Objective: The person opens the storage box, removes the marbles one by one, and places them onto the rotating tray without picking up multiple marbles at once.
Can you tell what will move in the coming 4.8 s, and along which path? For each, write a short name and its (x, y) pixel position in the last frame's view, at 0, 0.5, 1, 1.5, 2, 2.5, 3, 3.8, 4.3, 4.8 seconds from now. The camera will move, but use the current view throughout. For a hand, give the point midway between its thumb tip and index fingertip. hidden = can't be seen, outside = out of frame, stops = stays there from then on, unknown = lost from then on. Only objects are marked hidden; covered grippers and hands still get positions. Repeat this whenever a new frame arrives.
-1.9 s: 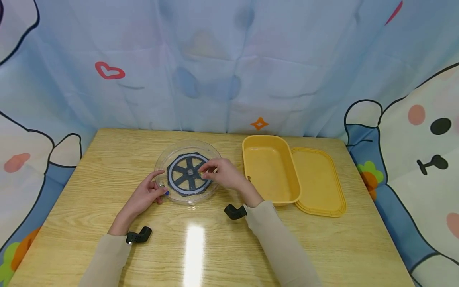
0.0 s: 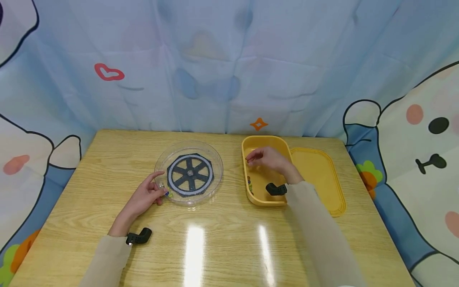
dark red marble: (249, 179) (249, 179) (249, 178) (249, 173) (252, 161) (236, 160) (216, 164) (203, 172) (189, 185) (175, 198)
right hand: (260, 162) (261, 174) (260, 176) (260, 172) (264, 160) (250, 159) (229, 164) (217, 171) (220, 170) (238, 159)

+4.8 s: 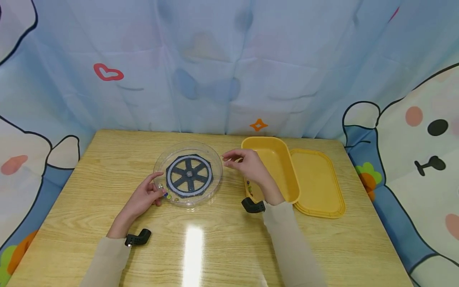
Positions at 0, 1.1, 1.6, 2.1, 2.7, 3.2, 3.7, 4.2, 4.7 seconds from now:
blue marble: (249, 183) (249, 183) (249, 182) (249, 180) (251, 174) (249, 165) (232, 165) (206, 181) (200, 181)
right hand: (237, 160) (261, 177) (261, 180) (261, 177) (263, 172) (261, 164) (244, 164) (219, 177) (214, 180)

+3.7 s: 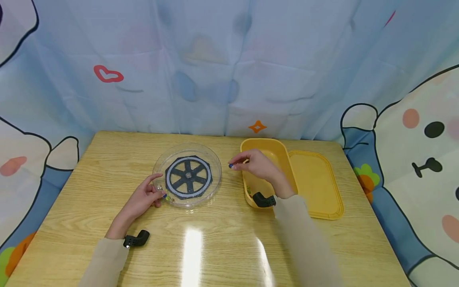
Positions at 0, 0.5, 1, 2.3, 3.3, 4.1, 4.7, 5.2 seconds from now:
blue marble: (231, 166) (206, 182) (199, 182) (176, 198) stops
right hand: (243, 165) (218, 179) (213, 181) (256, 163) (261, 182) (260, 186) stops

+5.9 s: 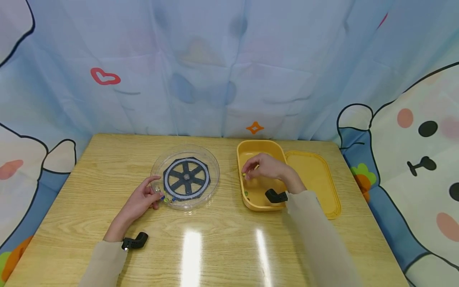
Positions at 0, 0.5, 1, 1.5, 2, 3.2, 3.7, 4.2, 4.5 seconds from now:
yellow marble: (244, 175) (222, 176) (203, 178) (200, 181) hidden (174, 203) stops
right hand: (256, 175) (235, 176) (216, 178) (213, 181) (216, 178) (258, 189) (260, 194) (259, 190) (260, 184)

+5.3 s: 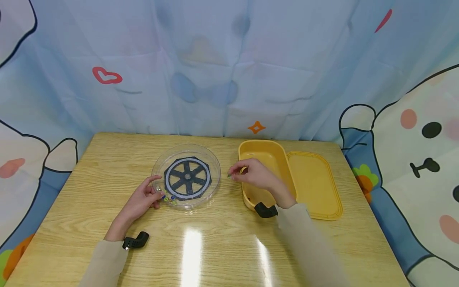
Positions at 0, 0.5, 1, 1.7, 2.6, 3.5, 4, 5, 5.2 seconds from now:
green marble: (229, 175) (207, 181) (201, 186) (178, 202) stops
right hand: (243, 176) (220, 180) (213, 183) (225, 173) (260, 179) (261, 198) (260, 199) (261, 193) (263, 191)

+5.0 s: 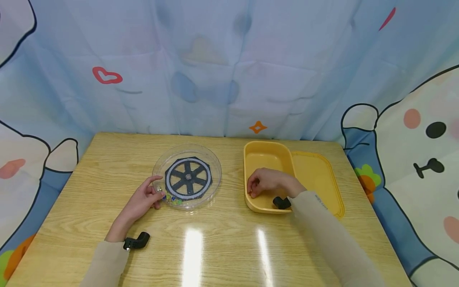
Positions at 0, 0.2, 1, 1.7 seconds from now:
dark red marble: (251, 195) (253, 192) (249, 174) (213, 174)
right hand: (262, 193) (264, 191) (261, 175) (227, 174)

